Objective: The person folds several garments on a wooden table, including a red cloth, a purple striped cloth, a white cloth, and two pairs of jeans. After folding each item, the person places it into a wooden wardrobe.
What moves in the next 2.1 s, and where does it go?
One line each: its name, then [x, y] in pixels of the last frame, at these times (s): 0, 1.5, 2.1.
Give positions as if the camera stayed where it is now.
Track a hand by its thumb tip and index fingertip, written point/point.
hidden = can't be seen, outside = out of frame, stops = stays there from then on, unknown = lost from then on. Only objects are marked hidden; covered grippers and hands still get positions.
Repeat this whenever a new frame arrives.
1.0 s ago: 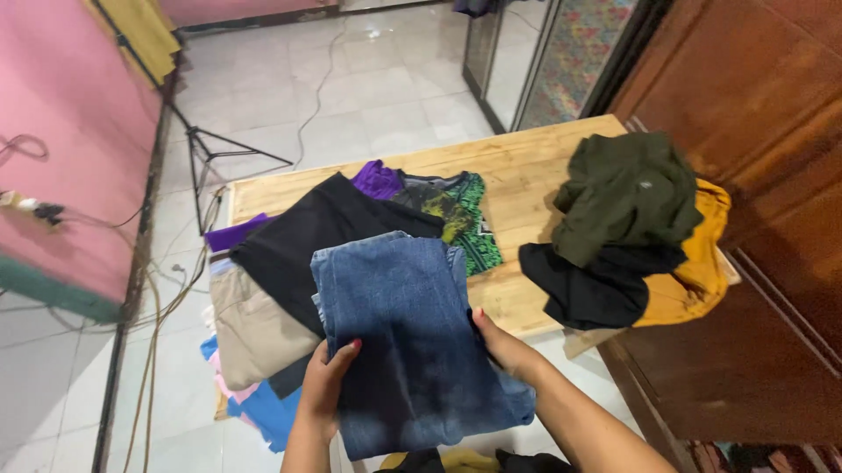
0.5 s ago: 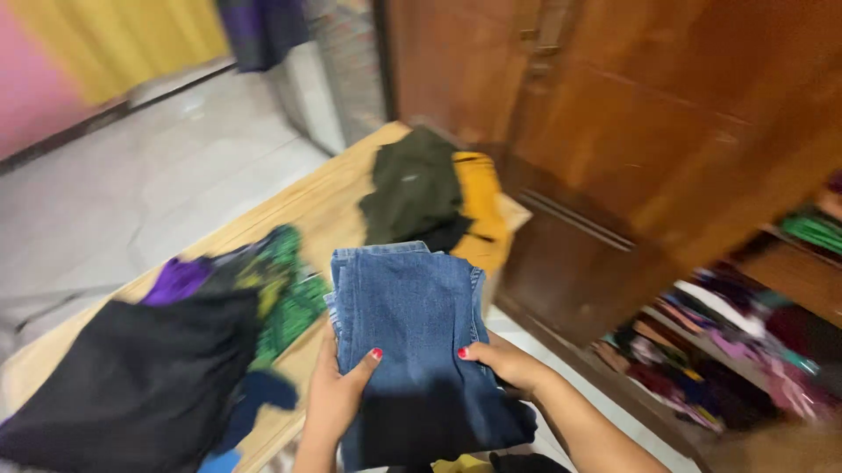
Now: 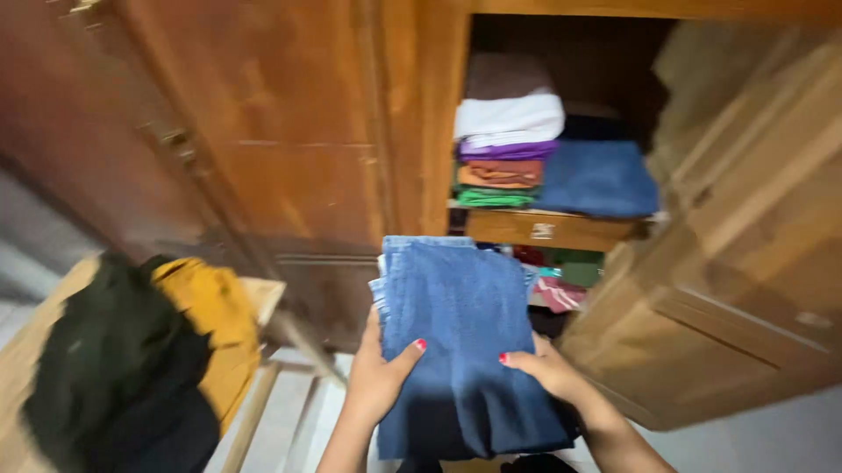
folded blue jeans: [463, 344] [612, 136] [596, 147]
left hand: [420, 345]/[387, 300] [592, 131]/[553, 106] [583, 169]/[579, 143]
right hand: [505, 359]/[498, 330] [634, 143]/[664, 115] [588, 156]/[600, 127]

